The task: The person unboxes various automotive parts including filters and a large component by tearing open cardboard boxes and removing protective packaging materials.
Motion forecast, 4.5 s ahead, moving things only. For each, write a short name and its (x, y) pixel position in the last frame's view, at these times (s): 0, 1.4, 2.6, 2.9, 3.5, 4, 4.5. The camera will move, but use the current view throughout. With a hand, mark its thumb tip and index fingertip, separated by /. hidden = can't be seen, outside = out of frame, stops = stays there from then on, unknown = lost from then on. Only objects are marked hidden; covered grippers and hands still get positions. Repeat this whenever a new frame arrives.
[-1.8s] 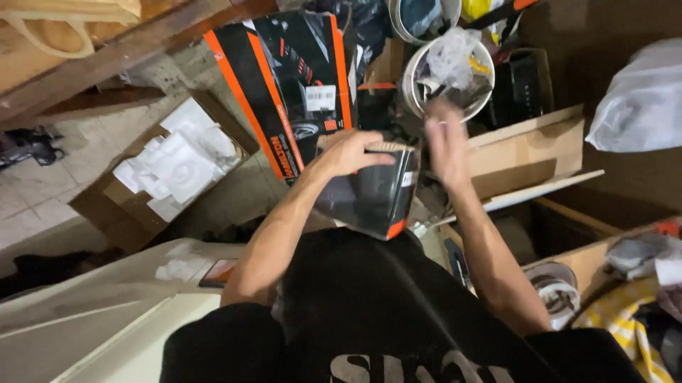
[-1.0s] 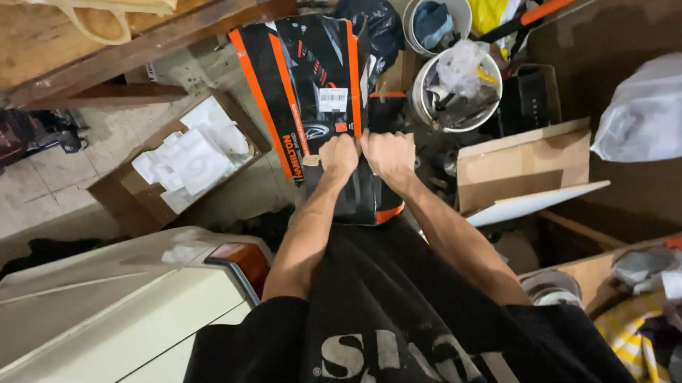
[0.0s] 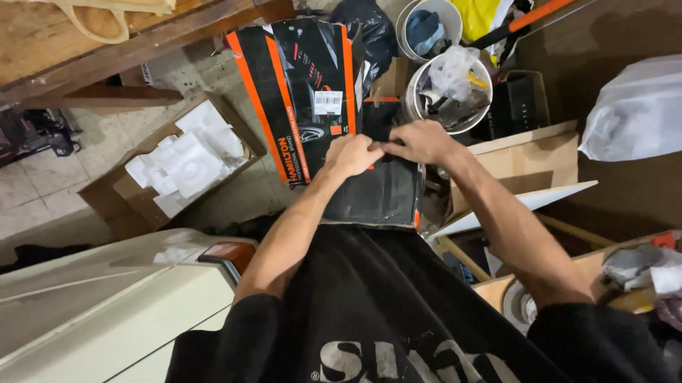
small black cardboard box: (375, 186) (374, 133) (382, 138) (371, 138) (380, 117) (425, 157) (401, 151)
left hand: (384, 152)/(372, 162) (283, 54)/(281, 77) (374, 153)/(377, 134) (375, 149)/(372, 148) (400, 138)/(401, 133) (366, 187)/(365, 191) (370, 142)/(353, 147)
right hand: (384, 146)/(397, 145) (446, 174)/(463, 189) (382, 129)/(393, 138) (379, 117)/(393, 129) (418, 65)/(426, 83) (618, 42)/(618, 58) (375, 146)/(372, 105)

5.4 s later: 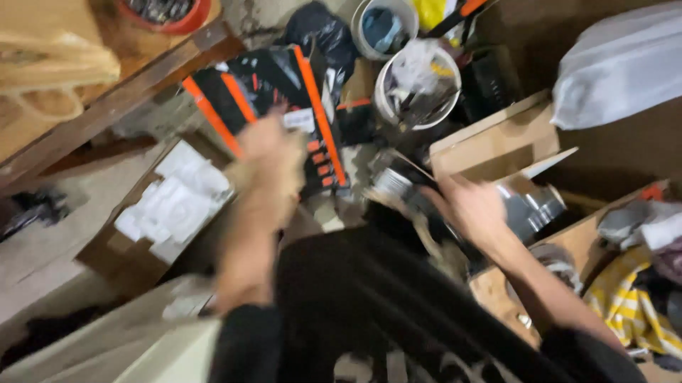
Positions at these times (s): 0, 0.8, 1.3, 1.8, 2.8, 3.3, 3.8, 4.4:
small black cardboard box: (442, 207) (387, 145) hidden hidden hidden hidden hidden hidden
large black and orange Hamilton cardboard box: (272, 112) (272, 112) (272, 112) (269, 130) (257, 162) (315, 163) (298, 183) (208, 185)
left hand: (285, 134)/(281, 146) (318, 124)/(309, 126) (284, 78)/(277, 43) (310, 80)/(299, 69) (294, 154)/(282, 167) (291, 142)/(287, 160) (202, 184)/(195, 198) (242, 181)/(235, 197)
right hand: (425, 198)/(446, 199) (393, 123)/(405, 123) (403, 99)/(405, 101) (375, 173)/(384, 174) (298, 196)/(317, 180) (312, 209)/(317, 212) (484, 136)/(491, 129) (329, 147)/(339, 119)

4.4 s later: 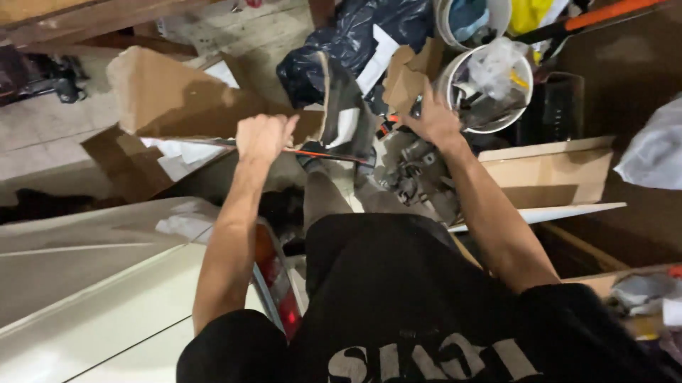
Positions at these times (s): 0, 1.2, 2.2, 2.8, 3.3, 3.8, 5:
large black and orange Hamilton cardboard box: (256, 112) (273, 112) (310, 128) (339, 153) (388, 142) (383, 149) (373, 150)
left hand: (297, 119)/(282, 133) (266, 128)/(257, 146) (324, 108)/(309, 95) (350, 105)/(349, 103) (367, 114)/(356, 133) (362, 115)/(352, 129) (350, 86)/(338, 92)
right hand: (398, 113)/(419, 87) (336, 204)/(339, 195) (335, 135)/(352, 132) (351, 138)/(378, 140) (367, 157)/(382, 154) (387, 185)/(389, 187) (439, 207)/(455, 211)

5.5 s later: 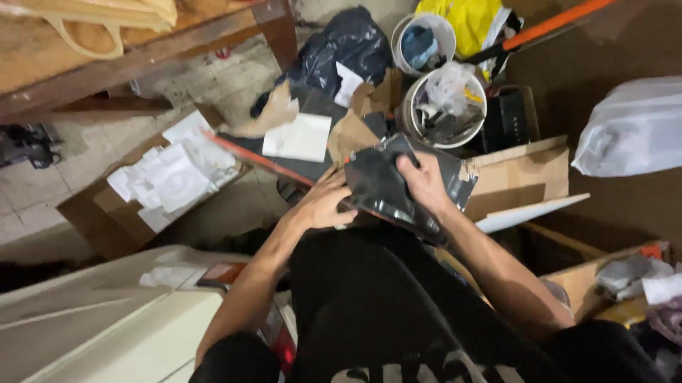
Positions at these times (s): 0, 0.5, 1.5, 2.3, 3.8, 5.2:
large black and orange Hamilton cardboard box: (346, 165) (362, 155) (271, 115) (337, 188) (357, 131) (345, 116)
left hand: (356, 211)/(367, 182) (373, 194)/(368, 178) (259, 120)/(255, 127) (366, 183)/(356, 178) (341, 123)/(330, 140) (306, 138)/(312, 137)
right hand: (401, 152)/(409, 171) (403, 114)/(384, 122) (379, 176)/(387, 168) (364, 201)/(373, 192) (388, 219)/(387, 220) (359, 127)/(366, 111)

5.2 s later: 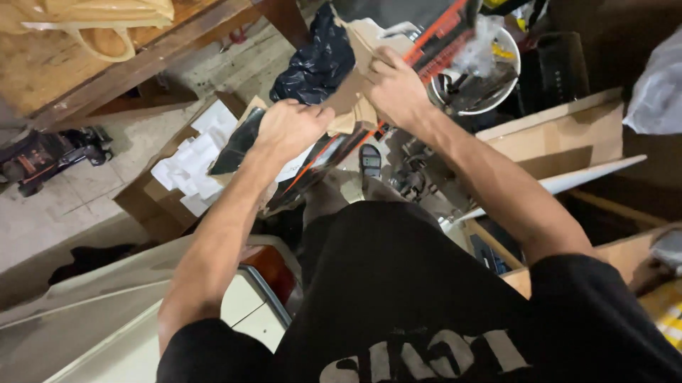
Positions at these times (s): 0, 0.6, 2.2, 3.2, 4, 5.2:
large black and orange Hamilton cardboard box: (346, 101) (372, 96) (415, 180) (543, 164) (489, 161) (373, 114)
left hand: (308, 127)/(313, 126) (341, 81)/(331, 72) (207, 45)/(208, 55) (136, 84)/(141, 106) (373, 82)/(349, 32) (305, 130)/(285, 125)
right hand: (362, 110)/(369, 93) (348, 101)/(362, 74) (460, 166)/(507, 167) outside (553, 95)/(608, 106) (341, 121)/(339, 87)

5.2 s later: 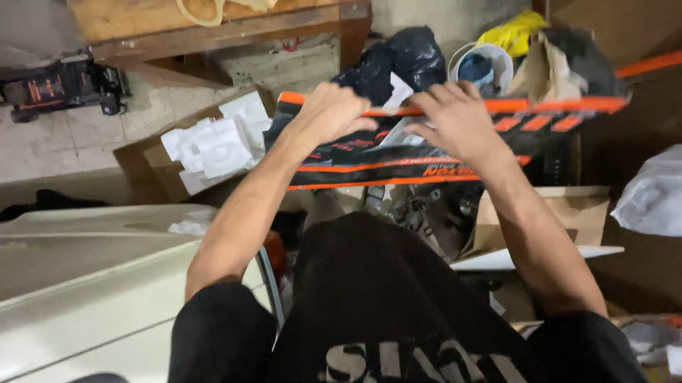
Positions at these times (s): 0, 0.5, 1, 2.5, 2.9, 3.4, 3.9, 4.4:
large black and orange Hamilton cardboard box: (437, 133) (461, 150) (432, 121) (463, 121) (447, 116) (449, 127) (463, 133) (475, 170)
left hand: (374, 129)/(355, 120) (369, 136)/(354, 130) (395, 149)/(386, 149) (372, 153)/(355, 131) (363, 155)/(348, 132) (371, 156)/(352, 135) (366, 166)/(371, 167) (272, 171)/(259, 195)
right hand: (406, 131)/(413, 103) (369, 107)/(387, 114) (389, 87)/(403, 102) (361, 83)/(378, 93) (348, 107)/(342, 102) (353, 107)/(379, 120) (374, 109)/(385, 118) (428, 117)/(442, 125)

